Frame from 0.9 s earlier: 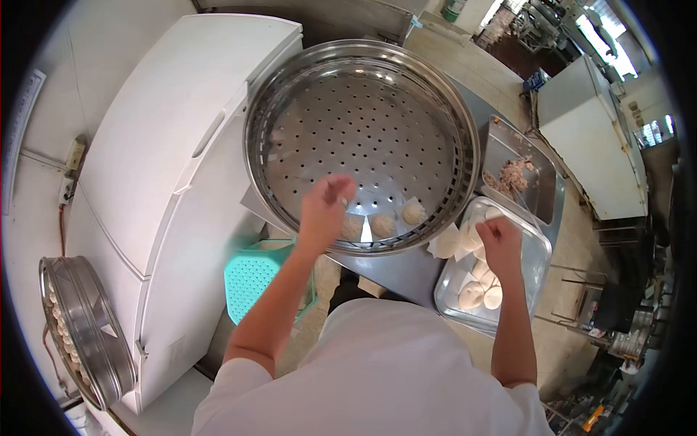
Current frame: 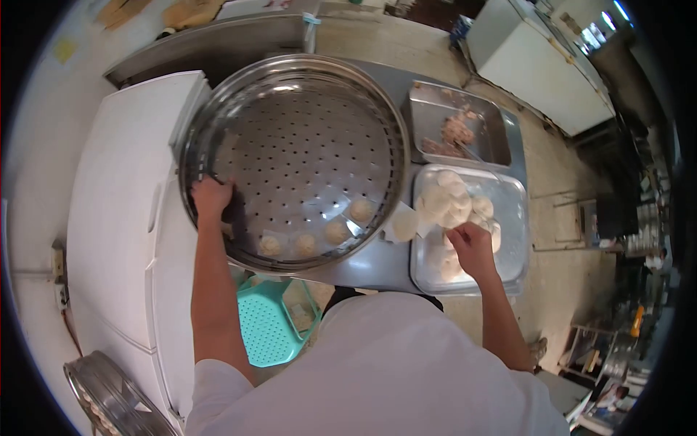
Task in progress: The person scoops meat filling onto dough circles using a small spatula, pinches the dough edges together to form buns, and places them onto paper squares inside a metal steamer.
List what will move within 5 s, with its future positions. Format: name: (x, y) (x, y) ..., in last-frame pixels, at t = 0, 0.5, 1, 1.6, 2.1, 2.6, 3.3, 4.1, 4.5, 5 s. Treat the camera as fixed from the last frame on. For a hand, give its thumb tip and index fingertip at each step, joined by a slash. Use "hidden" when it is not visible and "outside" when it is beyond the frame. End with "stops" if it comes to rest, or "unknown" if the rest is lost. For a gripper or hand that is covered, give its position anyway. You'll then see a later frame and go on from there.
flat round dough wrapper: hidden (443, 260) (443, 260) (443, 260) (450, 255) (451, 254) (439, 262) (461, 247) (460, 246) (444, 240)
left hand: (230, 180)/(205, 180) (331, 196)/(323, 183) (471, 275)/(469, 262) (457, 263)/(454, 250) (451, 266)/(451, 254) (497, 251)/(493, 252) (508, 273)/(501, 272) (533, 261)/(526, 263) (535, 247)/(531, 249) (510, 232)/(505, 232)
right hand: (451, 233)/(453, 237) (463, 263)/(465, 251) (503, 245)/(506, 233) (504, 245)/(509, 232) (490, 259)/(491, 248) (509, 254)/(503, 254) (522, 271)/(518, 270) (546, 270)/(542, 265) (539, 260)/(535, 256) (521, 244)/(519, 238)

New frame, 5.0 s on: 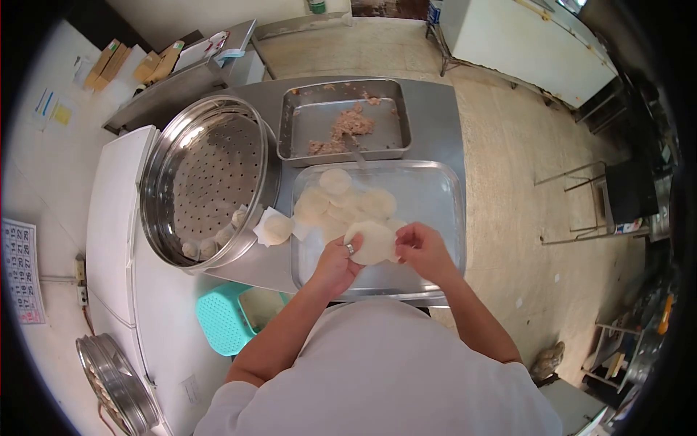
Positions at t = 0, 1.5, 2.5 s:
flat round dough wrapper: (370, 242) (308, 215) (293, 207)
small metal spatula: (357, 156) (337, 134) (335, 155)
left hand: (358, 232)/(371, 231) (305, 203)/(321, 203) (287, 190)/(309, 195)
right hand: (396, 246)/(397, 238) (346, 132)/(343, 131) (331, 146)/(328, 146)

